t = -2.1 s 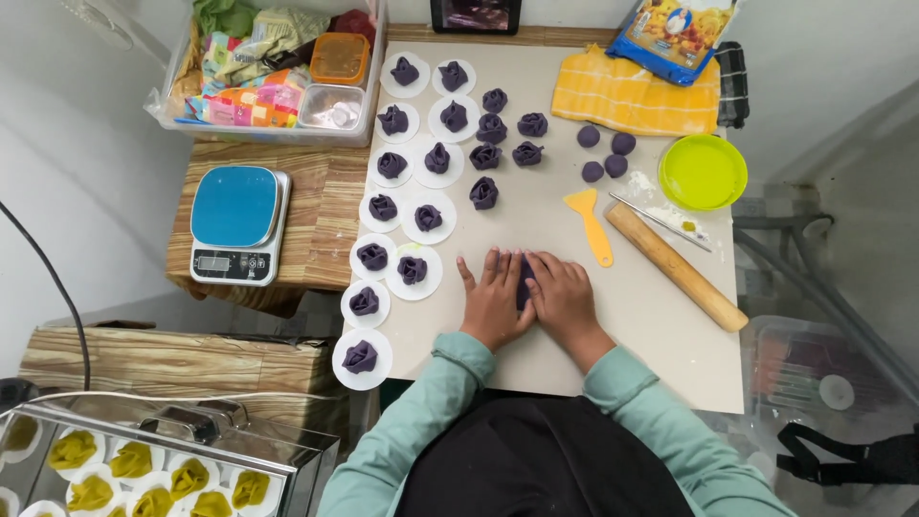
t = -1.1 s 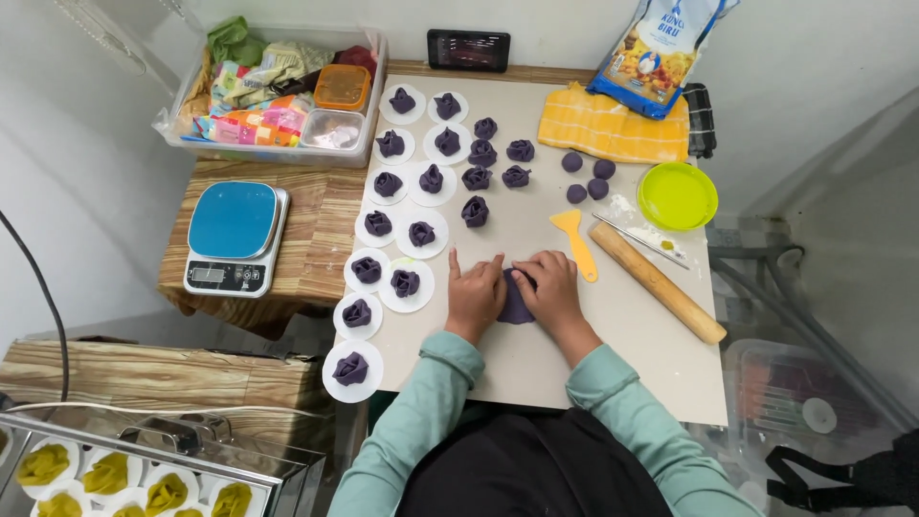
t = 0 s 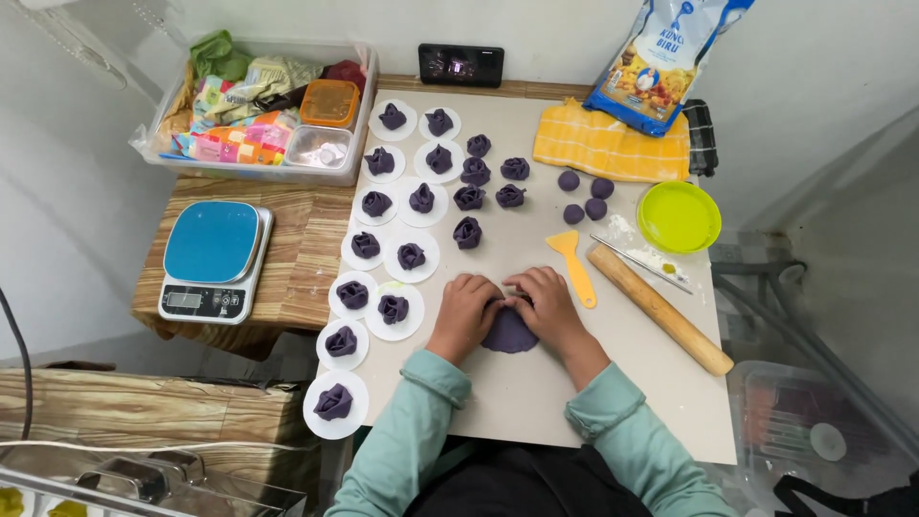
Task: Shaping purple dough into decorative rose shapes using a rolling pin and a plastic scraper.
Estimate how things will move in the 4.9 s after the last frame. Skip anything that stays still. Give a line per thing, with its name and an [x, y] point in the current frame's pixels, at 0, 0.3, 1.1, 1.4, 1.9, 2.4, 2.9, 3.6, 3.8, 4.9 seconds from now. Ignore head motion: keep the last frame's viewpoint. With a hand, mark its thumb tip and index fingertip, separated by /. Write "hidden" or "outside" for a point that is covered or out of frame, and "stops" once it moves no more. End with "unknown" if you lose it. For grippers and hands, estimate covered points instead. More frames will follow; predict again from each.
yellow-orange plastic scraper: [574, 266] [574, 266] [574, 266] [574, 266] [574, 266] [574, 266] [574, 266] [574, 266] [574, 266] [561, 280]
left hand: [498, 301]/[498, 300] [501, 307]/[499, 302] [494, 305]/[494, 305] [492, 300]/[490, 296] [487, 290]/[484, 283] [496, 305]/[492, 302] [515, 338]/[508, 304] [509, 329]/[494, 297] [509, 328]/[494, 297] [529, 348]/[518, 304]
right hand: [502, 296]/[507, 287] [506, 304]/[513, 304] [511, 310]/[516, 298] [515, 296]/[520, 295] [512, 291]/[517, 282] [509, 300]/[512, 295] [516, 321]/[511, 304] [526, 315]/[534, 298] [526, 314]/[533, 300] [565, 300]/[583, 292]

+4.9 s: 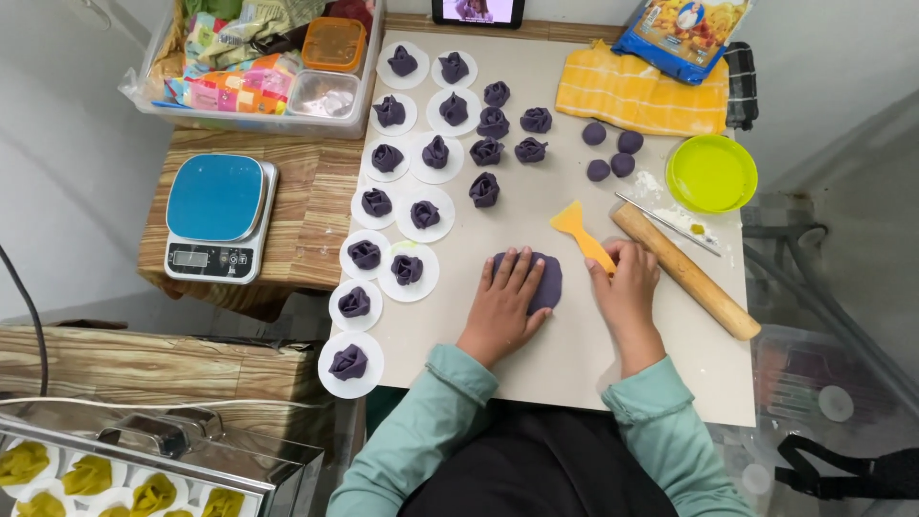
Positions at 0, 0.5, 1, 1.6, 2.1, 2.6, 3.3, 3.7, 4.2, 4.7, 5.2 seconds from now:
yellow-orange plastic scraper: [584, 240] [632, 260] [601, 259] [597, 261] [604, 257] [594, 235] [576, 264] [573, 286] [565, 290] [560, 294] [611, 265]
left hand: [552, 309]/[541, 264] [551, 310]/[536, 263] [556, 310]/[541, 262] [570, 302]/[550, 255] [565, 296]/[542, 253] [561, 298]/[559, 260] [520, 269]/[517, 238] [485, 252]/[499, 221] stops
right hand: [589, 261]/[609, 253] [651, 248]/[647, 253] [613, 245]/[618, 241] [601, 245]/[605, 248] [620, 244]/[622, 236] [596, 220]/[591, 207] [575, 256]/[556, 273] [555, 277]/[555, 291] [545, 277]/[556, 297] [536, 278]/[557, 300] [588, 262]/[602, 254]

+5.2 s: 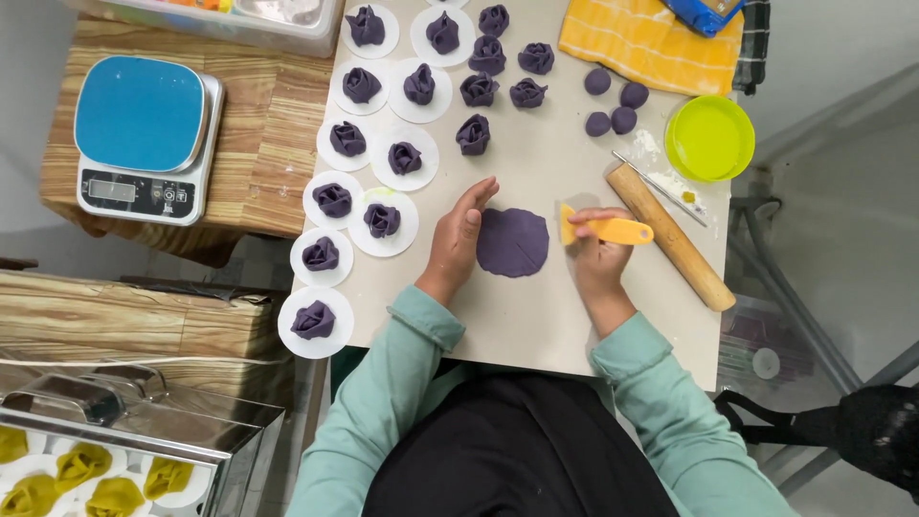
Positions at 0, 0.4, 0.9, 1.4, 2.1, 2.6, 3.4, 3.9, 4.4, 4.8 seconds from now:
yellow-orange plastic scraper: [605, 228] [557, 208] [552, 223] [553, 223] [596, 203] [580, 211] [538, 216] [528, 211] [528, 176] [559, 195]
left hand: [472, 206]/[492, 177] [472, 201]/[492, 173] [471, 202]/[491, 174] [477, 205]/[497, 177] [478, 205]/[498, 176] [475, 214]/[494, 172] [470, 215]/[494, 171] [471, 215]/[495, 173] [473, 218]/[494, 176] [439, 216]/[468, 169]
right hand: [584, 223]/[597, 215] [559, 216]/[547, 209] [542, 232]/[543, 226] [531, 226]/[543, 226] [582, 197]/[592, 191] [559, 221]/[551, 192] [511, 232]/[519, 207] [507, 222]/[512, 209] [507, 191]/[512, 183] [530, 197]/[531, 188]

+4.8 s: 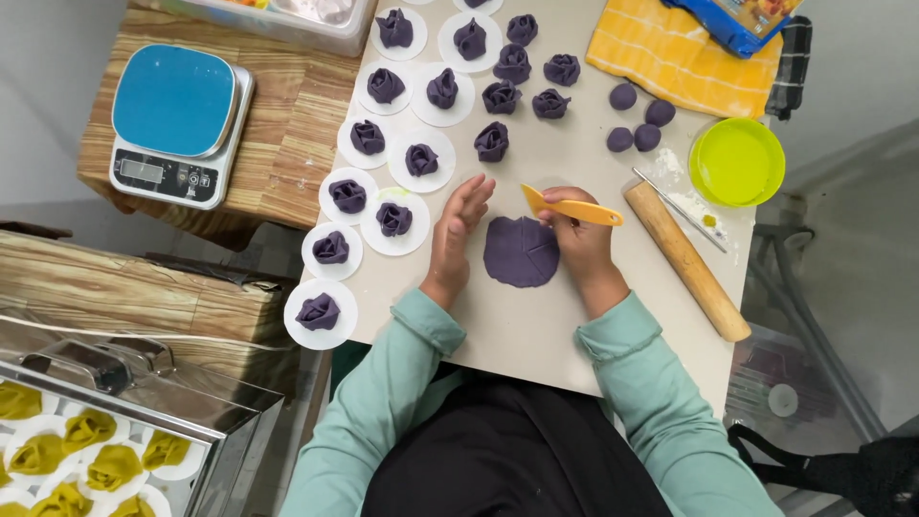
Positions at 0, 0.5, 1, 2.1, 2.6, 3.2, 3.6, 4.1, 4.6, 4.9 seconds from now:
yellow-orange plastic scraper: [572, 208] [535, 228] [521, 227] [566, 279] [536, 276] [514, 290] [597, 260] [616, 241] stops
left hand: [447, 221]/[482, 176] [430, 209]/[472, 171] [434, 210]/[474, 170] [450, 236]/[465, 172] [452, 238]/[471, 174] [450, 242]/[471, 174] [505, 231]/[497, 206] [507, 222]/[502, 220] [509, 230]/[507, 225] [508, 226]/[505, 228]
right hand: [542, 208]/[544, 199] [517, 234]/[514, 226] [512, 236]/[506, 227] [538, 273]/[552, 263] [509, 276]/[529, 265] [494, 286]/[508, 279] [571, 272]/[592, 248] [513, 221]/[510, 205] [511, 217]/[518, 225] [512, 225]/[517, 222]

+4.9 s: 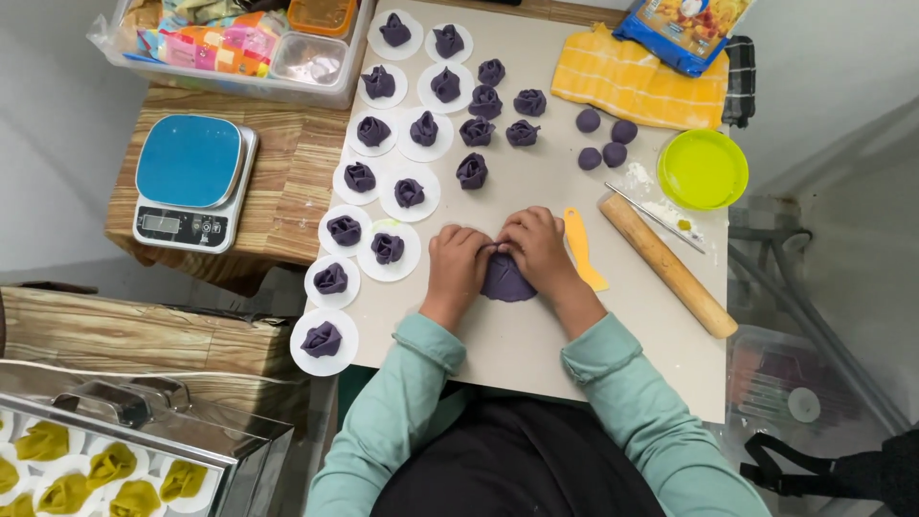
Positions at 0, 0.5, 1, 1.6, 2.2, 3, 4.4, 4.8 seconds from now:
left hand: [491, 246]/[489, 248] [486, 245]/[488, 246] [486, 253]/[489, 241] [489, 264]/[488, 243] [500, 275]/[494, 246] [496, 275]/[496, 262] [486, 268]/[489, 252] [511, 297]/[501, 286]
right hand: [497, 245]/[502, 242] [493, 251]/[496, 242] [493, 257]/[497, 245] [499, 253]/[498, 246] [506, 255]/[507, 250] [514, 259]/[515, 256] [505, 306]/[517, 292] [510, 290]/[517, 286]

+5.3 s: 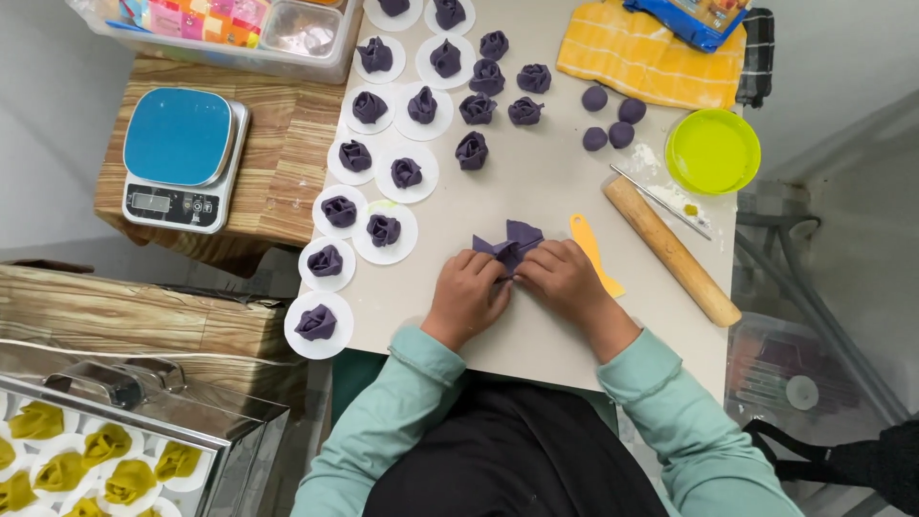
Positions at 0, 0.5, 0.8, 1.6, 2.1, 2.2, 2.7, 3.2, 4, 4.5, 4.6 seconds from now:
left hand: [509, 282]/[500, 278] [506, 278]/[501, 273] [502, 272]/[499, 271] [504, 267]/[501, 259] [493, 262]/[495, 262] [494, 263]/[496, 263] [492, 264]/[493, 257] [482, 262]/[485, 255] [493, 255]/[488, 256] [480, 252]/[483, 245] [477, 243]/[480, 229]
right hand: [512, 274]/[522, 271] [519, 271]/[522, 265] [514, 274]/[518, 259] [525, 256]/[523, 254] [525, 252]/[524, 255] [526, 251]/[525, 254] [525, 252]/[526, 250] [523, 246]/[523, 243] [533, 249]/[525, 250] [546, 235]/[541, 226] [537, 234]/[541, 231]

